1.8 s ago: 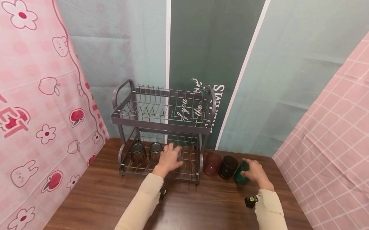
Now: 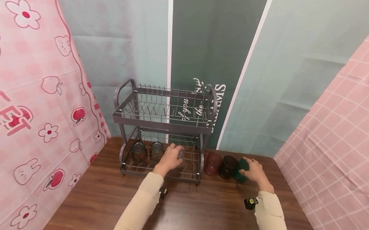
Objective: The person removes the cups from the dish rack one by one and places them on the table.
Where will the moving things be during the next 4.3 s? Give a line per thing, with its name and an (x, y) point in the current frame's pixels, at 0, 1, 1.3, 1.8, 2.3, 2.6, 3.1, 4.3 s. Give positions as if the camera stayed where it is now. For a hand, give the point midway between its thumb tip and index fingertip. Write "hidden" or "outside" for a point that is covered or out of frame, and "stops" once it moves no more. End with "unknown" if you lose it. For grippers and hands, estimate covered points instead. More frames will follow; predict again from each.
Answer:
clear glass cup: (179, 155) (182, 159) (184, 162) (186, 166) (188, 170) (189, 171) (191, 173) (205, 173)
left hand: (186, 156) (188, 161) (189, 161) (190, 164) (191, 170) (191, 170) (193, 171) (182, 165)
right hand: (246, 166) (237, 175) (233, 175) (225, 175) (212, 176) (208, 175) (204, 175) (215, 175)

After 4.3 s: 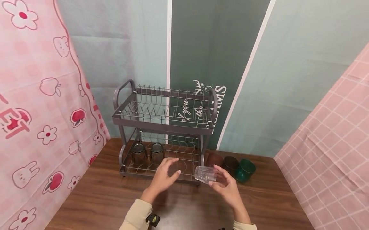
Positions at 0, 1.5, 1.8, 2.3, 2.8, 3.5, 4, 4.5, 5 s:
clear glass cup: (206, 175) (215, 178) (215, 178) (213, 180) stops
left hand: (182, 167) (167, 154) (168, 151) (167, 150) (167, 150) (166, 150) (165, 150) (167, 152) (168, 155)

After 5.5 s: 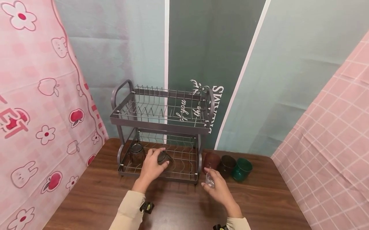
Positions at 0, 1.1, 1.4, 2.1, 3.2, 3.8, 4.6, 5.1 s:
smoky gray glass cup: (165, 160) (173, 166) (176, 168) (184, 173) (192, 173) (206, 170) (216, 169) (224, 169)
left hand: (169, 156) (174, 161) (176, 163) (182, 169) (180, 170) (173, 168) (164, 162) (159, 161)
right hand: (207, 179) (203, 175) (202, 175) (197, 176) (203, 173) (214, 170) (223, 169) (229, 170)

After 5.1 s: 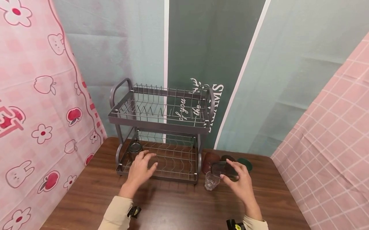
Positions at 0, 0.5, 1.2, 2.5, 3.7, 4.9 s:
smoky gray glass cup: (224, 170) (229, 171) (230, 173) (228, 180) stops
smoky gray glass cup: (135, 152) (135, 152) (135, 152) (137, 150) (138, 149) (145, 155)
left hand: (158, 161) (152, 159) (146, 155) (145, 149) (145, 147) (153, 155)
right hand: (229, 170) (230, 172) (233, 173) (232, 179) (229, 179) (223, 185)

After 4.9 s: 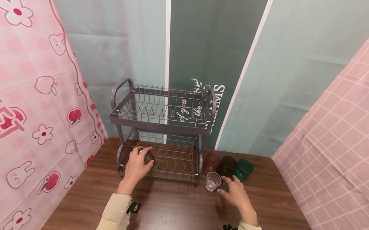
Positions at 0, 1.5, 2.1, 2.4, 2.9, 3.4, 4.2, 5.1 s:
smoky gray glass cup: (146, 157) (168, 165) (177, 170) (182, 173) (183, 174) (185, 173) (198, 174) (217, 174)
left hand: (154, 156) (172, 160) (176, 165) (180, 168) (181, 169) (181, 167) (190, 171) (199, 174)
right hand: (225, 186) (205, 181) (202, 176) (199, 175) (195, 176) (197, 174) (208, 175) (223, 174)

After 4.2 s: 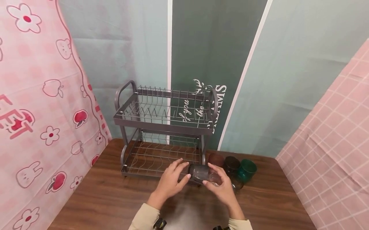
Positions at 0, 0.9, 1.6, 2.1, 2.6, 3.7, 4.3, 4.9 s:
smoky gray glass cup: (201, 174) (219, 174) (232, 176) (241, 177) (249, 178) (252, 183) (250, 185) (250, 185)
left hand: (192, 171) (202, 174) (207, 179) (212, 179) (217, 181) (228, 186) (232, 191) (235, 193)
right hand: (210, 175) (225, 174) (234, 176) (243, 174) (253, 174) (259, 180) (256, 184) (256, 184)

